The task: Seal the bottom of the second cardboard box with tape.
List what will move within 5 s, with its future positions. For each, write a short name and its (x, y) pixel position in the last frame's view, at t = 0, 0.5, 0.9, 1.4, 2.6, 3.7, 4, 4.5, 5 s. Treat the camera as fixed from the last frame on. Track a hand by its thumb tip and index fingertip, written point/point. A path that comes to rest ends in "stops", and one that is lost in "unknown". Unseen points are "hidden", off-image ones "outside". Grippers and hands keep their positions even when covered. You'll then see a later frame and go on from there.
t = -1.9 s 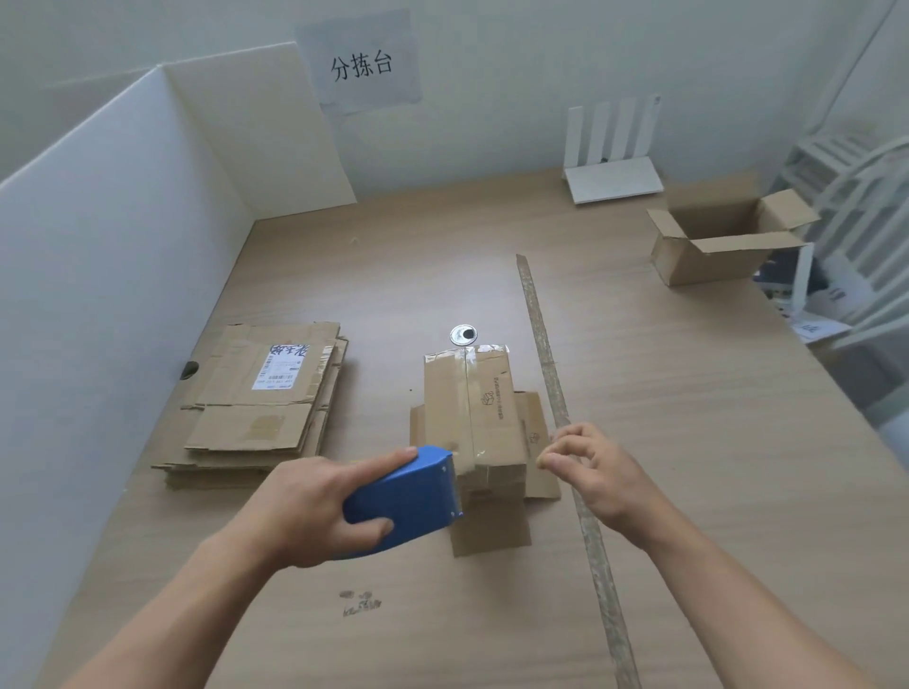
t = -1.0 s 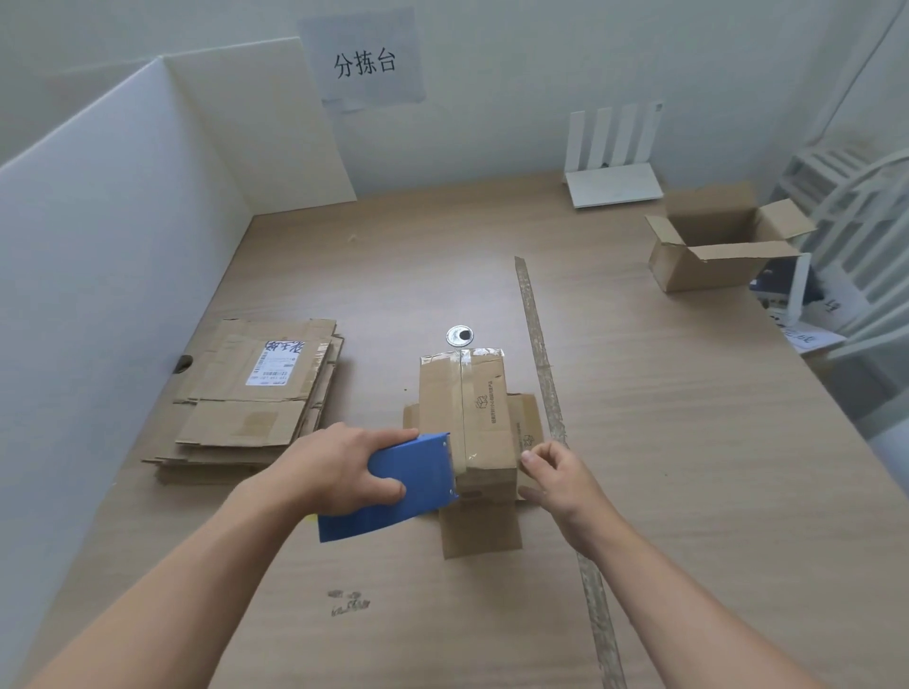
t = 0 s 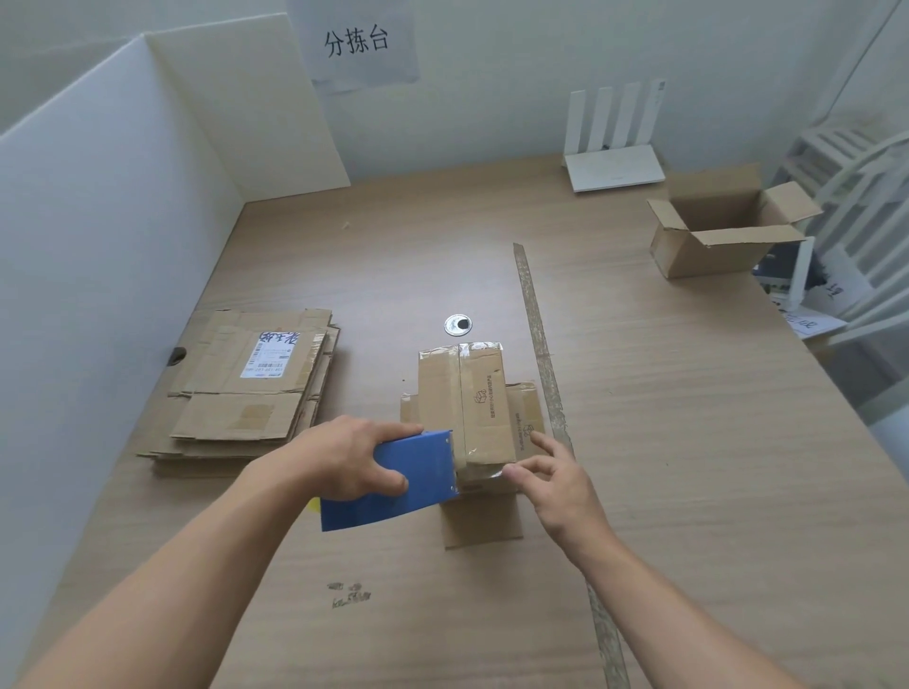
blue tape dispenser: (401, 473) (400, 469) (395, 466) (352, 482) (365, 440) (279, 559) (300, 556) stops
cardboard box with dark printed text: (469, 426) (469, 426) (469, 426) (469, 426) (461, 409) (441, 440) (448, 437) stops
left hand: (405, 477)/(425, 422) (406, 473)/(426, 419) (400, 474)/(419, 419) (348, 487)/(373, 427) (371, 445)/(370, 392) (384, 519)/(343, 465) (443, 495)/(408, 415) (421, 486)/(417, 433) (409, 480)/(380, 430)
right hand: (502, 465)/(506, 479) (510, 465)/(523, 445) (531, 469)/(474, 441) (524, 453)/(473, 439) (506, 462)/(464, 429) (461, 497)/(452, 452) (465, 493)/(457, 449) (481, 492)/(458, 449) (493, 487)/(470, 450)

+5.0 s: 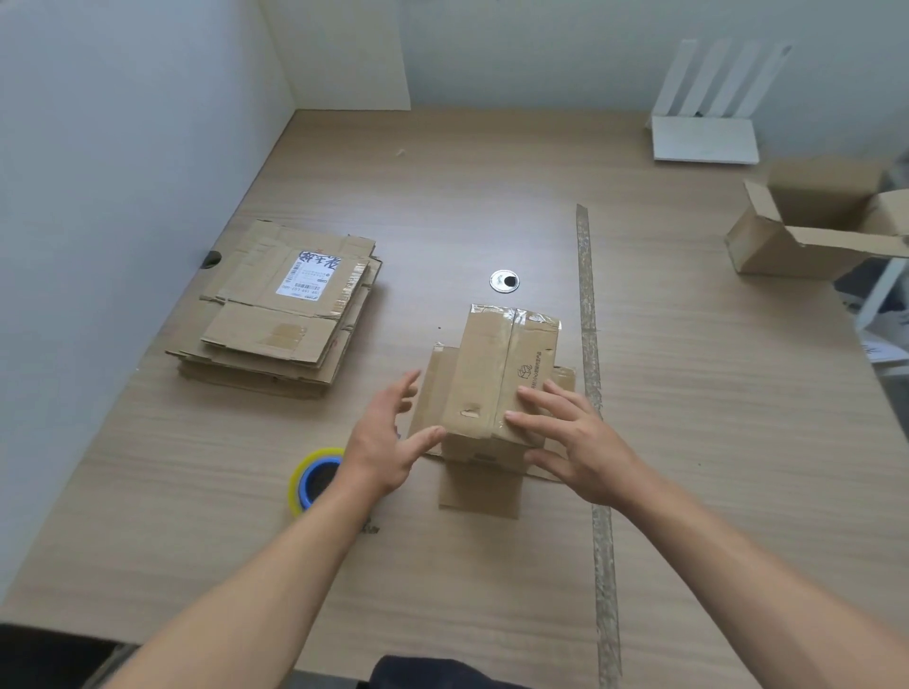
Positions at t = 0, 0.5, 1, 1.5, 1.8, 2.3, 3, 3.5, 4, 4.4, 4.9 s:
cardboard box with dark printed text: (500, 395) (494, 397) (495, 398) (490, 404) (494, 402) (504, 405) (505, 400) (520, 414) (518, 453) stops
left hand: (441, 429)/(418, 374) (450, 460)/(437, 420) (450, 451)/(441, 416) (464, 464)/(439, 412) (451, 452)/(442, 421) (479, 480)/(445, 423) (451, 441)/(453, 413) (481, 431)/(463, 393) (451, 413)/(433, 388) (449, 408)/(443, 382) (461, 410)/(435, 374)
right hand: (524, 453)/(507, 412) (518, 449)/(502, 413) (518, 448)/(500, 414) (522, 456)/(505, 421) (520, 460)/(530, 402) (528, 455)/(543, 412) (544, 449)/(551, 404) (575, 355)/(585, 321) (591, 435)/(585, 402) (579, 406)/(576, 382) (580, 406)/(575, 388)

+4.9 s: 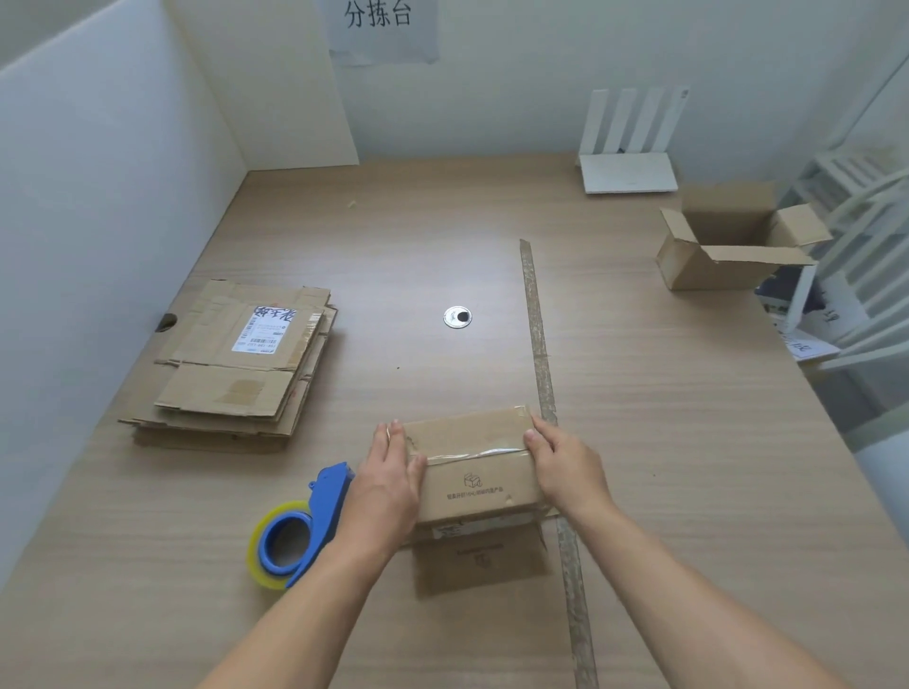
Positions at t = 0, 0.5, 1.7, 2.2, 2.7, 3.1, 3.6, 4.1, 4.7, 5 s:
cardboard box with dark printed text: (474, 483) (461, 489) (471, 496) (467, 497) (460, 503) (458, 496) (461, 493) (455, 490) (475, 419) (473, 397)
left hand: (416, 447)/(390, 414) (425, 485)/(398, 438) (440, 521)/(434, 479) (408, 441)/(389, 412) (389, 488)/(381, 451) (387, 479)/(377, 451) (393, 496)/(381, 456) (399, 504)/(378, 456) (417, 465)/(392, 400) (412, 459)/(394, 394)
right hand: (530, 431)/(525, 414) (475, 490)/(497, 448) (501, 486)/(492, 468) (521, 431)/(529, 401) (525, 522)/(530, 468) (514, 536)/(539, 460) (525, 542)/(537, 461) (521, 519)/(538, 452) (560, 424)/(558, 392) (566, 411)/(556, 398)

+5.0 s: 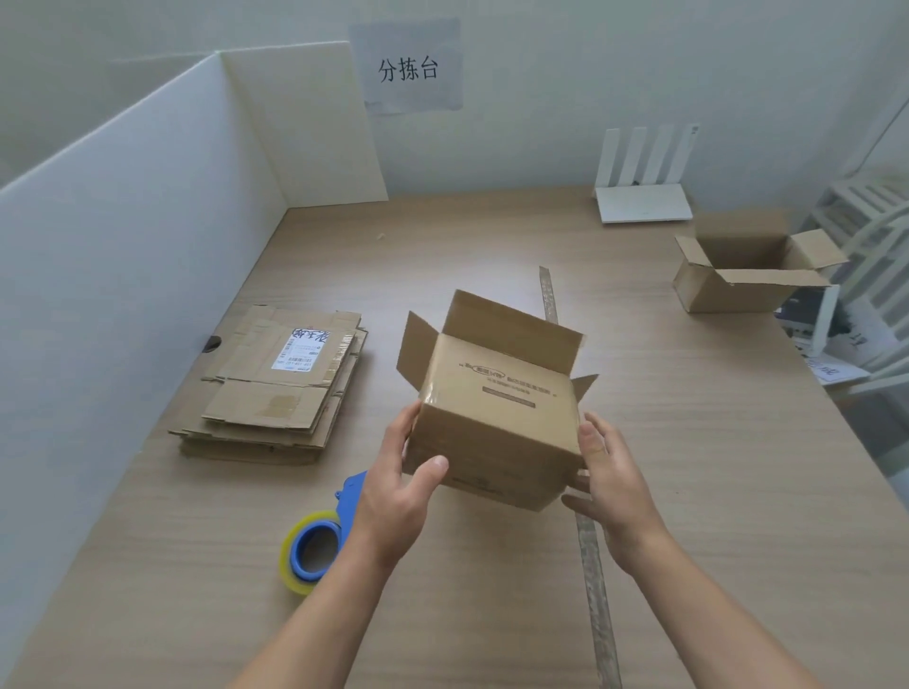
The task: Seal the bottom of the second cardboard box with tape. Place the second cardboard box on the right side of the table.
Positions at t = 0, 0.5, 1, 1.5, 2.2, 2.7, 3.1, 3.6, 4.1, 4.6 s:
cardboard box with dark printed text: (497, 405) (502, 390) (486, 373) (462, 383) (527, 405) (509, 462) (503, 493) (500, 496) (504, 486) (602, 445)
left hand: (441, 462)/(424, 403) (441, 461)/(424, 403) (383, 391)/(405, 390) (367, 414)/(396, 407) (432, 439)/(427, 393) (421, 451)/(426, 473) (392, 484)/(385, 454) (433, 540)/(426, 497) (433, 505)/(433, 462) (525, 452)/(526, 421)
right hand: (584, 419)/(575, 410) (597, 425)/(585, 397) (571, 437)/(568, 395) (561, 443)/(544, 406) (578, 423)/(574, 397) (556, 506)/(579, 456) (640, 482)/(635, 453) (483, 593)/(480, 532) (491, 603)/(491, 547) (581, 551)/(585, 490)

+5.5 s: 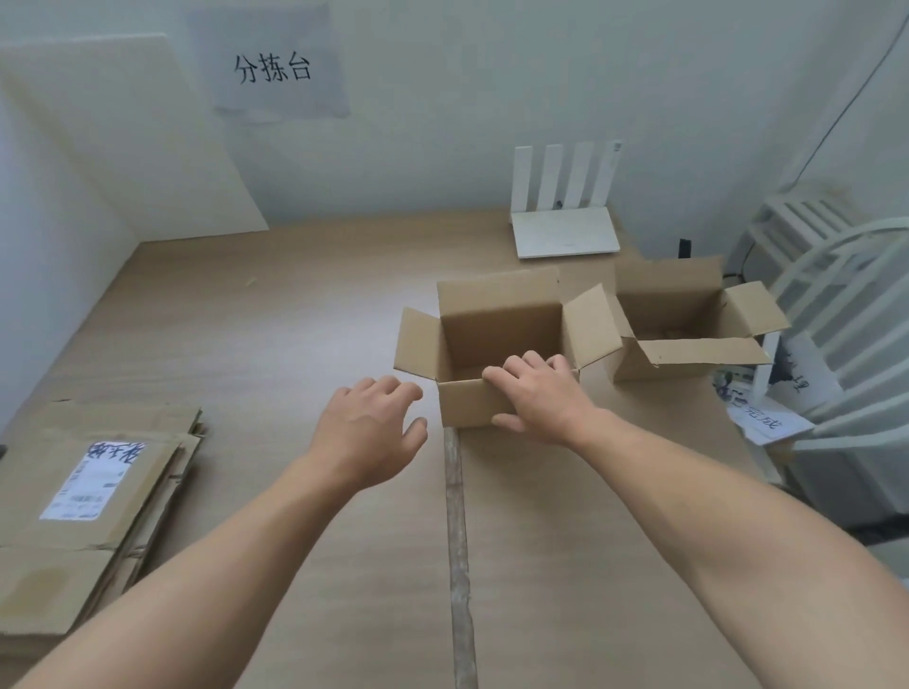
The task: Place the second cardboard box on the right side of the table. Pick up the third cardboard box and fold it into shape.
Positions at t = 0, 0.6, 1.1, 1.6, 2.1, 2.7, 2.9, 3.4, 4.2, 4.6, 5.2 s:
cardboard box with dark printed text: (506, 348) (530, 322) (542, 315) stops
small cardboard box with white shipping label: (71, 511) (71, 511) (71, 511) (71, 511) (77, 511) (86, 513) (67, 504) (113, 475) (251, 544) (268, 586) (242, 644)
left hand: (421, 415)/(414, 394) (439, 402)/(430, 387) (277, 464)/(273, 447) outside outside outside outside outside outside outside outside
right hand: (490, 413)/(488, 369) (521, 383)/(516, 343) (386, 415)/(408, 405) (66, 584)/(103, 561) (29, 642)/(49, 570) (63, 612)/(51, 578) (40, 581)/(24, 555) (122, 534)/(79, 534) (277, 652)/(333, 540) outside/(339, 602) outside/(283, 621)

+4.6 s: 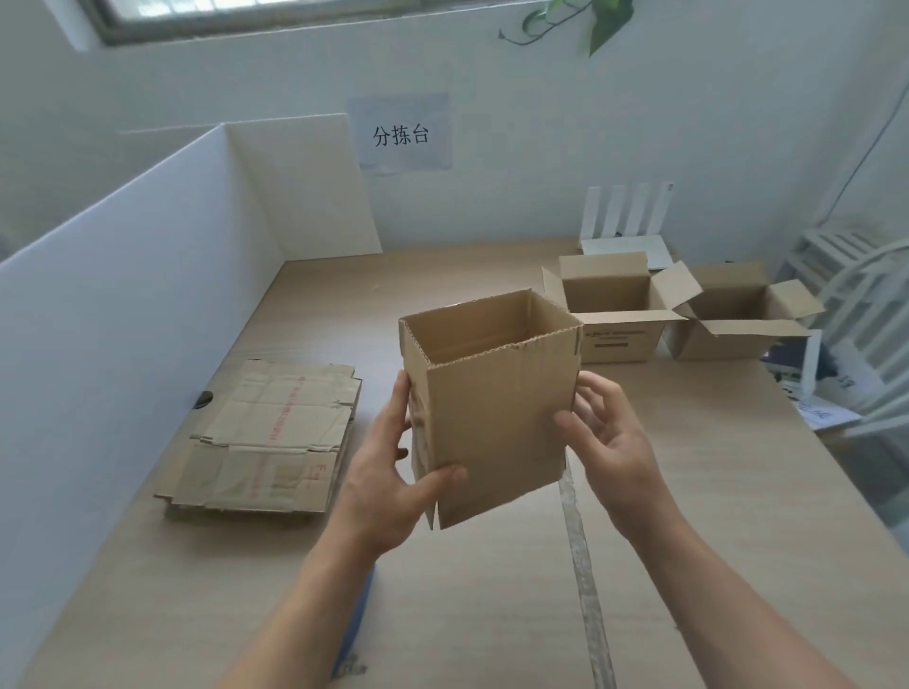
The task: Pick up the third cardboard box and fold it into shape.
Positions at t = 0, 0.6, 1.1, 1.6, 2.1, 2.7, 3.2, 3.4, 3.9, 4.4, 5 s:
small cardboard box with white shipping label: (491, 405) (481, 431) (455, 412) (468, 423) (457, 483) (449, 458) (453, 466) (440, 451) (465, 487) (474, 540) (479, 579)
left hand: (463, 468)/(398, 366) (429, 449)/(401, 386) (354, 407)/(405, 439) (360, 411)/(410, 393) (453, 516)/(428, 485) (440, 515)/(449, 493) (396, 478)/(370, 450) (422, 478)/(389, 429) (416, 491)/(390, 423) (424, 534)/(435, 520) (431, 580)/(429, 554)
right hand: (553, 412)/(562, 377) (539, 400)/(559, 351) (573, 404)/(525, 388) (492, 475)/(504, 389) (496, 510)/(503, 481) (458, 473)/(457, 440) (526, 451)/(524, 417) (505, 463)/(547, 389) (511, 484)/(509, 431) (511, 520)/(501, 503) (518, 563)/(528, 511)

